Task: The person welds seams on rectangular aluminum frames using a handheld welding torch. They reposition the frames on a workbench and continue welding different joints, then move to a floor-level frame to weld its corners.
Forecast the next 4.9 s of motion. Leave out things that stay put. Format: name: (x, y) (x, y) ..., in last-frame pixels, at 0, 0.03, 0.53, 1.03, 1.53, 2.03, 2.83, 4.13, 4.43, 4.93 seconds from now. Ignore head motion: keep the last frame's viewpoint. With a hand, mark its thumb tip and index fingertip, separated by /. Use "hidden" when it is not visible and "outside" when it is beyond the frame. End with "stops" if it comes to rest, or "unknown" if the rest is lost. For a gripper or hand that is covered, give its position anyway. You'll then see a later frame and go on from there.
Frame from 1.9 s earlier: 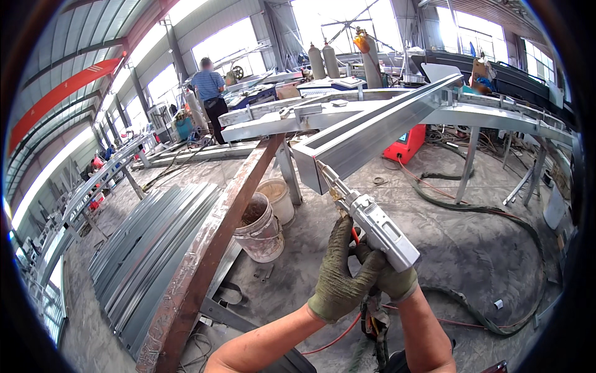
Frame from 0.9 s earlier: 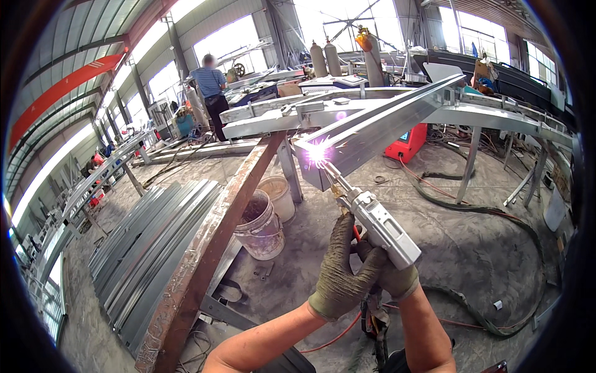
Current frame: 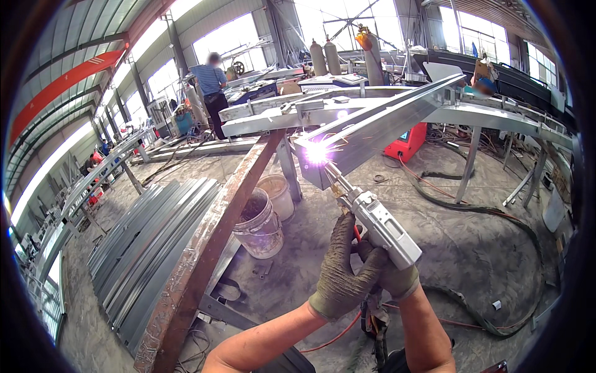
right hand: (357, 250)/(359, 242) (358, 250)/(359, 241) (363, 250)/(365, 244) (360, 254)/(361, 241) (367, 252)/(366, 243) (363, 253)/(364, 247) (368, 255)/(366, 244) stops

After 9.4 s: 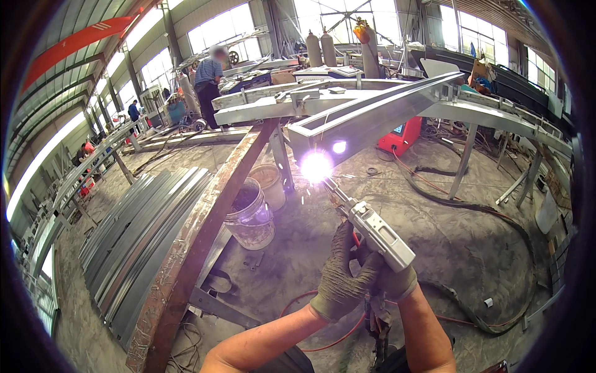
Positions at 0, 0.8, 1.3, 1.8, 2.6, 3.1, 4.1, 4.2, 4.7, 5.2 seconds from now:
left hand: (380, 258)/(352, 216) (379, 258)/(352, 218) (378, 258)/(352, 220) (380, 259)/(353, 219) (372, 261)/(350, 230) (383, 257)/(350, 218) (375, 254)/(343, 216) stops

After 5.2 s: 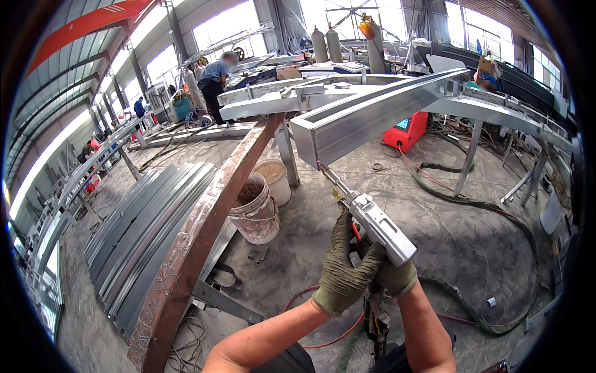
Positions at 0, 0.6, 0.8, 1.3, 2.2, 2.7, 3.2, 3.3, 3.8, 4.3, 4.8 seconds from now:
right hand: (364, 247)/(359, 231) (362, 250)/(358, 232) (362, 249)/(358, 232) (364, 250)/(360, 237) (362, 250)/(357, 235) (366, 249)/(361, 240) stops

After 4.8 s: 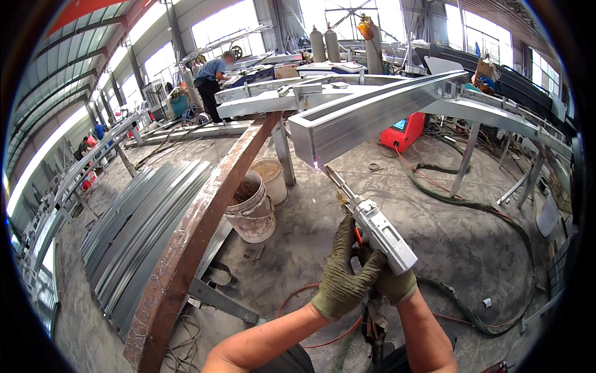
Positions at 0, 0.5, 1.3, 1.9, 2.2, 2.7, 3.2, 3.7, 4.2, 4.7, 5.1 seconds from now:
left hand: (381, 255)/(351, 213) (377, 251)/(345, 210) (375, 249)/(348, 211) (376, 251)/(344, 209) (376, 251)/(345, 211) (373, 251)/(344, 210) (343, 253)/(327, 217) (222, 220)/(196, 192) (216, 218)/(193, 194) stops
right hand: (363, 254)/(361, 240) (359, 254)/(356, 235) (356, 253)/(355, 239) (357, 251)/(354, 238) (357, 253)/(357, 241) (357, 250)/(353, 234) (360, 257)/(363, 245) (353, 252)/(355, 245) stops

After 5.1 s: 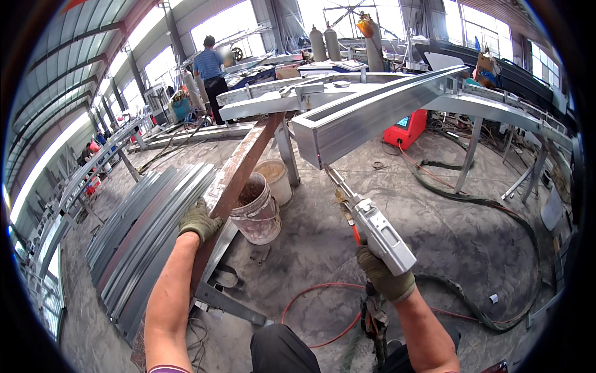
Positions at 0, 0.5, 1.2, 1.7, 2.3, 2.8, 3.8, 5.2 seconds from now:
left hand: (221, 219)/(199, 196) (221, 220)/(198, 196) (222, 221)/(199, 196) (222, 220)/(199, 196) (222, 221)/(199, 196) (221, 220)/(199, 196) (366, 227)/(360, 205) (370, 233)/(362, 208)

